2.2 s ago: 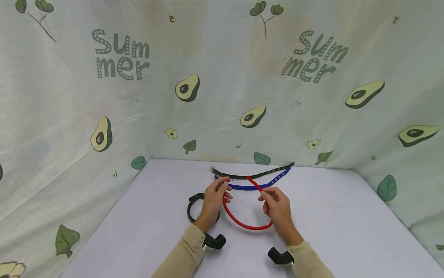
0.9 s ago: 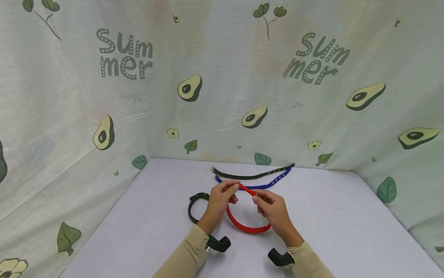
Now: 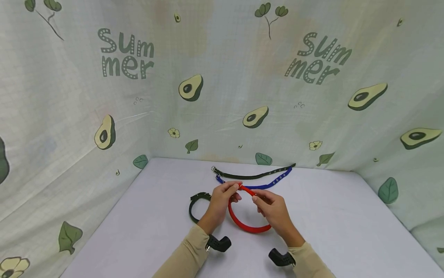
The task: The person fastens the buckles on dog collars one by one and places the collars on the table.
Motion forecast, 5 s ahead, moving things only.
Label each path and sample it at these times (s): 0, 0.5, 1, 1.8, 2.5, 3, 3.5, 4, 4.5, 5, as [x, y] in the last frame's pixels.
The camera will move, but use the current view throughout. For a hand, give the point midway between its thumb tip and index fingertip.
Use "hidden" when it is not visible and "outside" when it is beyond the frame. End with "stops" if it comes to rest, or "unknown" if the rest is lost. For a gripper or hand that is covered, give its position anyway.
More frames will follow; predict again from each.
left hand: [243, 186] [249, 192] [249, 188] [248, 186] [244, 182] [256, 192] [257, 195] [261, 198] stops
right hand: [254, 197] [253, 197] [253, 195] [254, 196] [257, 197] [260, 194] [263, 188] [267, 183] [271, 187] [270, 193]

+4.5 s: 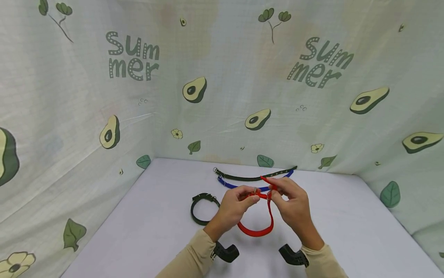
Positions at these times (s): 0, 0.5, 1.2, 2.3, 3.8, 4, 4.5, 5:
left hand: [262, 197] [263, 196] [257, 192] [252, 186] [262, 194] stops
right hand: [273, 188] [272, 194] [264, 190] [264, 193] [267, 191] [266, 190] [267, 188] [270, 187]

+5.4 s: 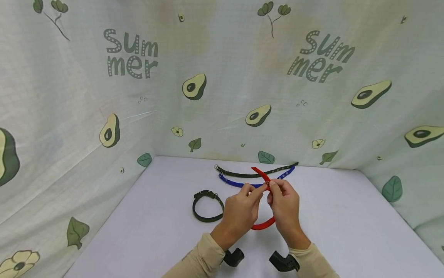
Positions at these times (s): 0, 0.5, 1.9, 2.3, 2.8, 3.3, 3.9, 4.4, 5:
red dog collar: [262, 203] [262, 204] [256, 203] [256, 204] [257, 205] [256, 203] stops
left hand: [267, 193] [267, 194] [260, 186] [264, 192] [264, 189] [264, 188] [263, 188] [258, 186] [250, 182]
right hand: [272, 183] [274, 183] [269, 187] [269, 188] [273, 186] [275, 189] [270, 190] [267, 188] [261, 190]

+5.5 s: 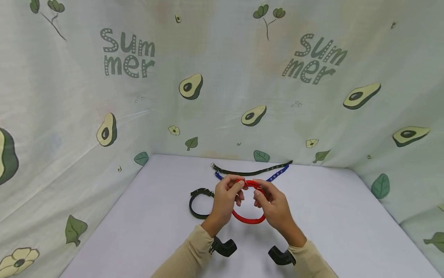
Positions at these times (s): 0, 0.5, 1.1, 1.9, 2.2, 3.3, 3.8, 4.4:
red dog collar: [248, 202] [254, 202] [256, 203] [251, 208] [249, 208] [255, 210] [251, 208] [244, 210]
left hand: [246, 182] [253, 185] [253, 186] [246, 193] [246, 193] [246, 201] [242, 199] [236, 201]
right hand: [256, 189] [260, 186] [260, 186] [260, 202] [259, 204] [265, 203] [265, 206] [258, 210]

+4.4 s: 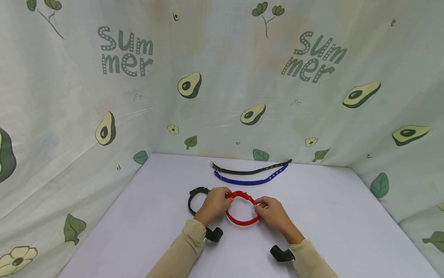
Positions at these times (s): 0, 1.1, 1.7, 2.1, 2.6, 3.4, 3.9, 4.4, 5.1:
blue dog collar: [251, 183] [251, 183] [251, 183] [251, 183] [251, 183] [252, 183] [257, 185] [260, 190] [260, 195]
left hand: [234, 200] [229, 201] [229, 199] [230, 197] [230, 190] [229, 182] [229, 182] [227, 185] [228, 178]
right hand: [256, 209] [252, 211] [251, 209] [262, 199] [279, 185] [273, 178] [278, 184] [283, 188] [283, 190]

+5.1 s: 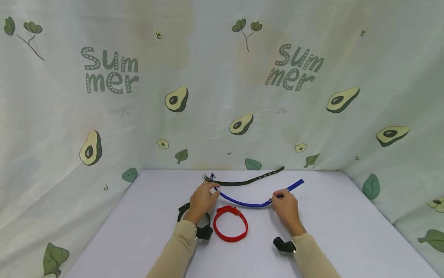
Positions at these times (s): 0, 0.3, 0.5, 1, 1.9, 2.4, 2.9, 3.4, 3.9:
blue dog collar: [254, 205] [255, 216] [254, 221] [255, 224] [253, 227] [249, 226] [250, 214] [249, 209] [248, 209]
left hand: [220, 191] [224, 186] [227, 181] [228, 181] [230, 180] [229, 179] [240, 182] [244, 187] [248, 191]
right hand: [277, 198] [279, 192] [277, 183] [269, 185] [266, 184] [256, 192] [254, 194] stops

